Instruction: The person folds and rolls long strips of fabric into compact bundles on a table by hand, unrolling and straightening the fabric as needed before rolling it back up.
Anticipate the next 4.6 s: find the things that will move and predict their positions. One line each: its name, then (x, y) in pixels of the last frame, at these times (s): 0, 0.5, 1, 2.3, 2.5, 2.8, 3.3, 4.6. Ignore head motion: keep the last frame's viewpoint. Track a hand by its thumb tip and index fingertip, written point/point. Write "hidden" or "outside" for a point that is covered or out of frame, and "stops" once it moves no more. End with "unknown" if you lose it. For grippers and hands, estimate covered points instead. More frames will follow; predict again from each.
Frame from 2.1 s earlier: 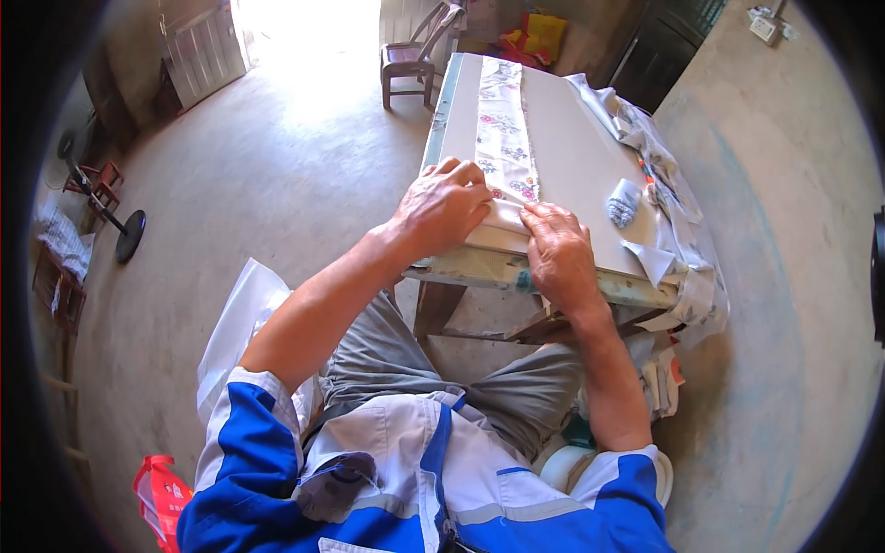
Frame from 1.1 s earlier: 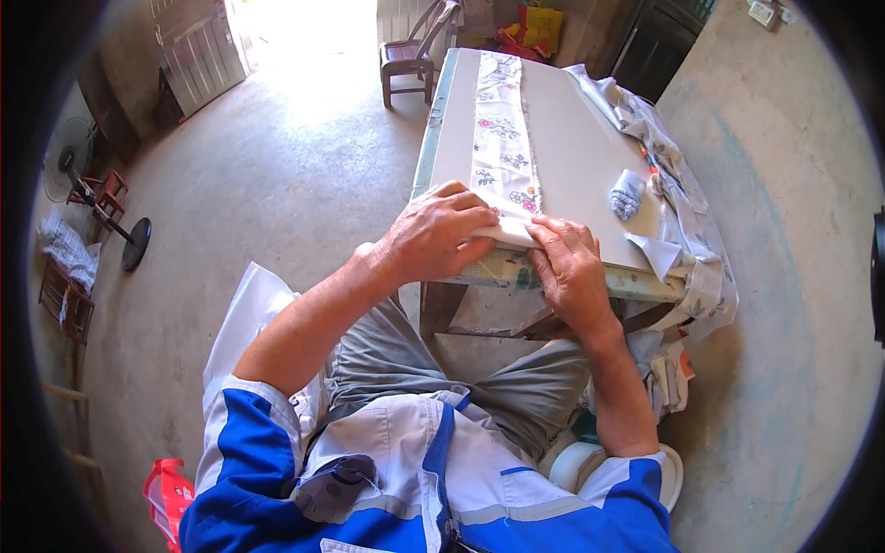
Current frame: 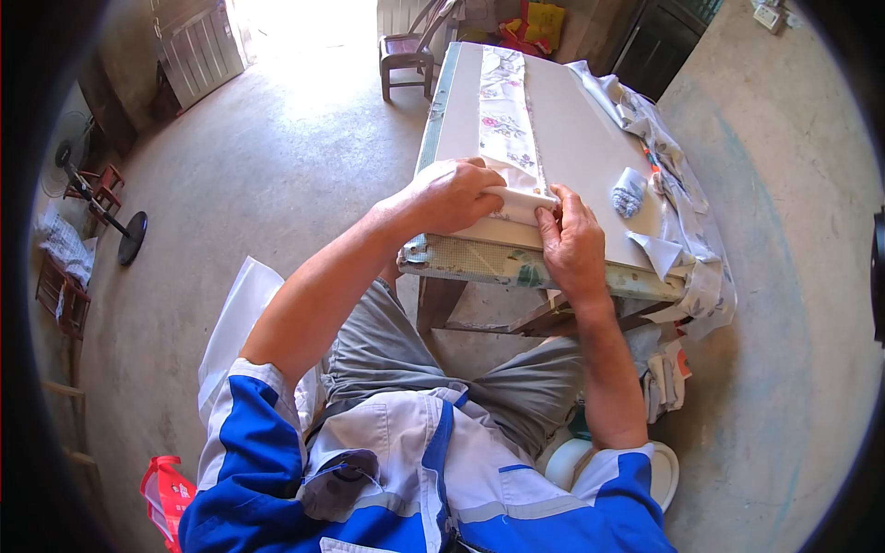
left hand: (498, 200)/(501, 185) (517, 199)/(526, 187) (517, 205)/(536, 194) (534, 228)/(539, 211) (538, 244)/(539, 211) (533, 262)/(537, 209) (528, 255)/(535, 201) (507, 207)/(511, 192)
right hand: (540, 210)/(553, 186) (542, 211)/(550, 190) (554, 187)/(555, 172) (533, 167)/(532, 161) (538, 182)/(538, 168) (543, 184)/(543, 168) (544, 228)/(542, 203) (553, 215)/(554, 192)

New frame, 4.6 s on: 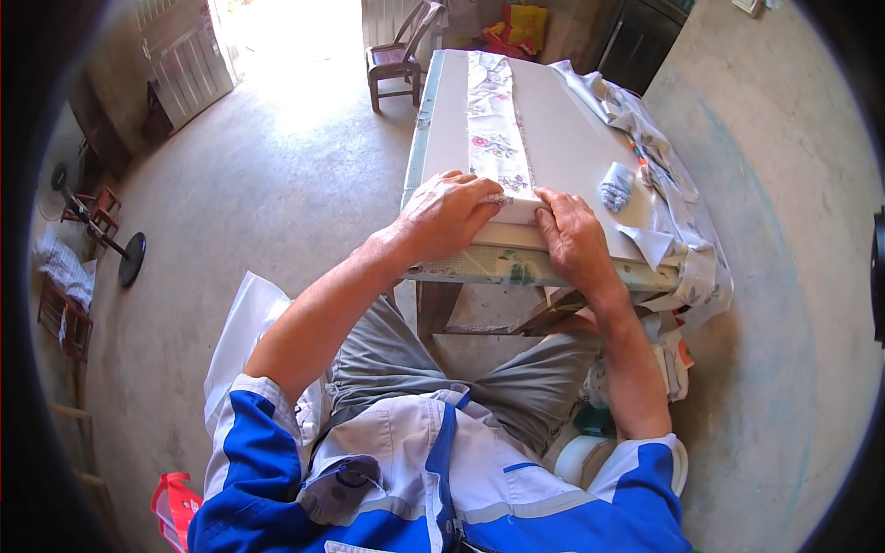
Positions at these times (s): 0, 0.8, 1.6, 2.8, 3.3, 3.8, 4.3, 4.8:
left hand: (494, 209)/(498, 193) (502, 215)/(508, 198) (493, 259)/(501, 233) (489, 212)/(488, 192) (482, 211)/(467, 174) (525, 268)/(537, 222) (525, 260)/(513, 202) (523, 260)/(514, 205)
right hand: (540, 213)/(540, 191) (535, 204)/(539, 185) (530, 256)/(531, 223) (534, 214)/(536, 192) (530, 209)/(532, 188) (533, 210)/(531, 190) (531, 209)/(530, 188) (528, 232)/(529, 204)

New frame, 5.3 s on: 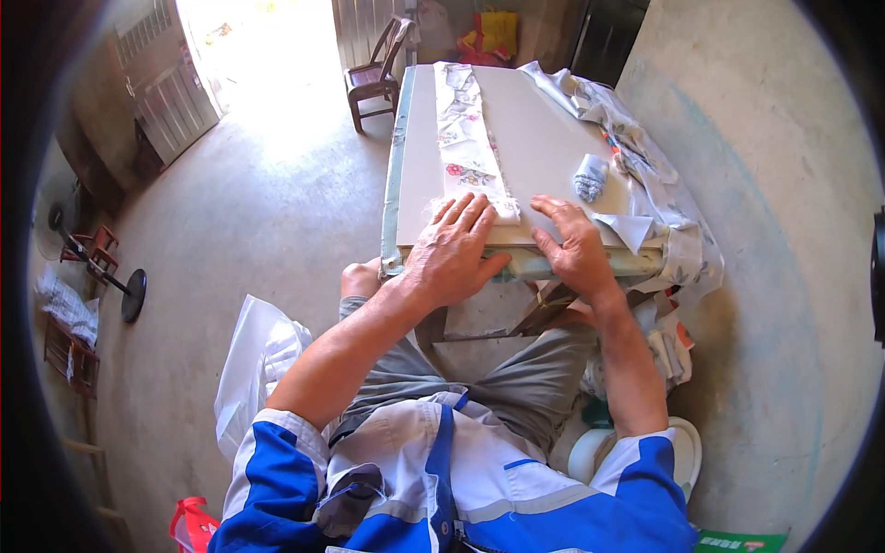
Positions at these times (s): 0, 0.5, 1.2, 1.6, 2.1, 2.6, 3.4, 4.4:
left hand: (501, 257)/(488, 206) (492, 253)/(493, 223) (481, 228)/(490, 214) (481, 207)/(486, 191) (473, 201)/(472, 187) (483, 241)/(484, 202) (474, 249)/(487, 228) (470, 208)/(478, 188)
right hand: (535, 233)/(535, 204) (518, 247)/(513, 220) (515, 229)/(511, 212) (513, 210)/(512, 194) (508, 206)/(512, 189) (506, 218)/(502, 200) (509, 250)/(505, 224) (509, 209)/(506, 191)

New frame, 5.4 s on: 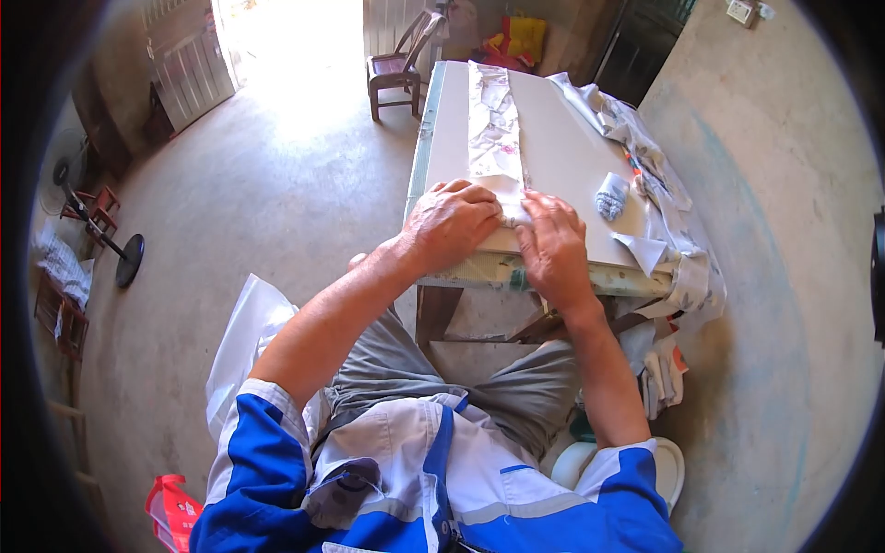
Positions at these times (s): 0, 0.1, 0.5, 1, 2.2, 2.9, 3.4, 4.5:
left hand: (495, 222)/(496, 212) (494, 223)/(496, 211) (496, 231)/(499, 215) (492, 260)/(499, 237) (488, 215)/(488, 191) (495, 218)/(505, 189) (505, 233)/(511, 203) (506, 234)/(508, 208)
right hand: (519, 231)/(527, 199) (507, 245)/(514, 206) (507, 252)/(513, 214) (530, 256)/(527, 231) (530, 213)/(530, 198) (522, 209)/(539, 189) (525, 221)/(521, 205) (514, 158)/(514, 150)

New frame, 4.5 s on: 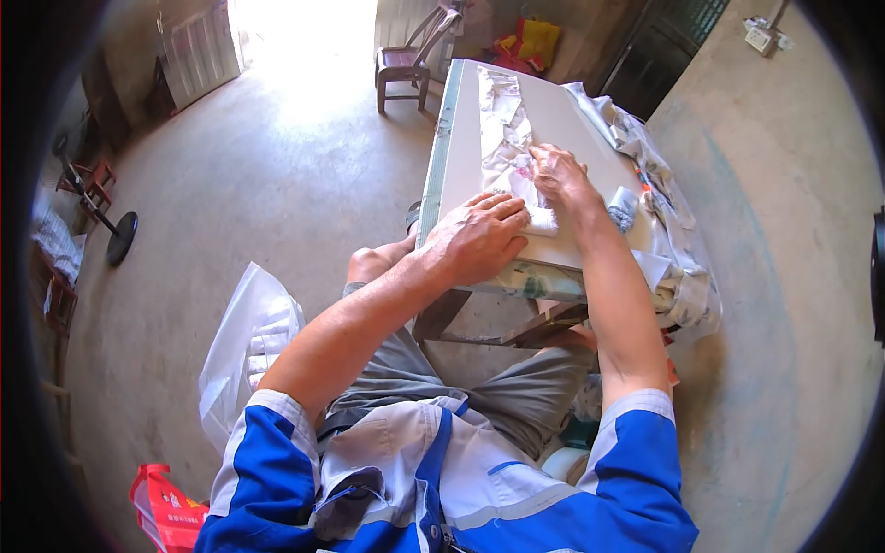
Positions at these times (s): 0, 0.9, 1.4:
right hand: (531, 164)/(530, 156) (550, 247)/(552, 226) (554, 236)/(555, 218)

